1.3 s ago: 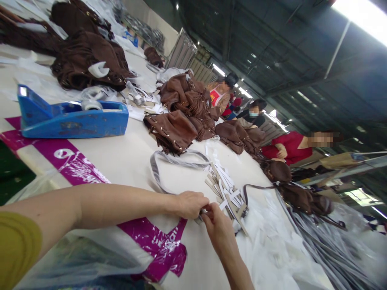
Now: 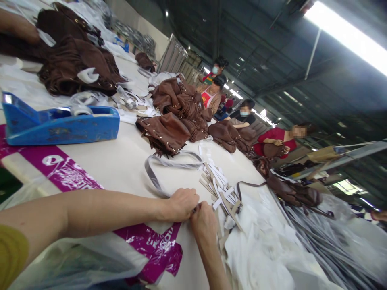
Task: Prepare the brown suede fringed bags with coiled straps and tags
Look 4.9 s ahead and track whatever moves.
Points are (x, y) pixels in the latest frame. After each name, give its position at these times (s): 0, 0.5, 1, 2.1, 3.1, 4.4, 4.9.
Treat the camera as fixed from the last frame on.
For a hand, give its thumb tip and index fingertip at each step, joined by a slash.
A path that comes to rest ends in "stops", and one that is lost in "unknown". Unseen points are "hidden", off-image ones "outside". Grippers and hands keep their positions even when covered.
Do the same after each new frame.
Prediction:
grey wrapped bag strap: (160, 188) (163, 183) (165, 185) (168, 181) (188, 194) (190, 202) (196, 201)
left hand: (192, 212)/(194, 207) (193, 210)/(192, 204) (193, 213)/(191, 205) (190, 205)/(192, 201) (180, 190)/(185, 188) (185, 197)/(183, 198) (189, 207)/(190, 203)
right hand: (199, 205)/(195, 211) (198, 210)/(195, 211) (195, 206)/(192, 214) (195, 207)/(189, 202) (189, 201)/(189, 206) (192, 209)/(191, 217) (195, 204)/(194, 209)

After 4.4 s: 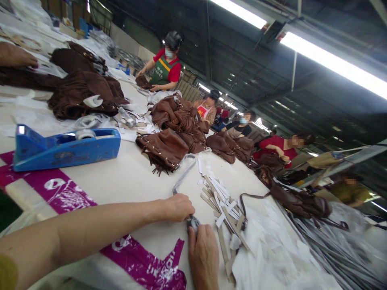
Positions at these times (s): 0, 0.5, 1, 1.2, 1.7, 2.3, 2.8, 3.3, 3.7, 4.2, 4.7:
grey wrapped bag strap: (192, 221) (198, 219) (197, 223) (197, 218) (194, 221) (195, 214) (197, 211) (198, 217) (196, 224) (198, 215) (196, 218)
left hand: (186, 215)/(185, 216) (190, 226)/(192, 222) (195, 233)/(191, 222) (191, 223)/(191, 219) (192, 230)/(193, 219) (195, 226)/(191, 214) (193, 224)/(195, 214) (196, 226)/(196, 215) (188, 206)/(186, 205) (195, 227)/(192, 217) (198, 233)/(192, 216)
right hand: (194, 228)/(194, 237) (197, 222)/(197, 228) (203, 231)/(199, 232) (196, 222)/(197, 228) (203, 229)/(197, 226) (196, 220)/(195, 218) (197, 216)/(194, 218) (205, 222)/(197, 214) (200, 236)/(200, 238) (199, 222)/(196, 226) (203, 229)/(196, 223)

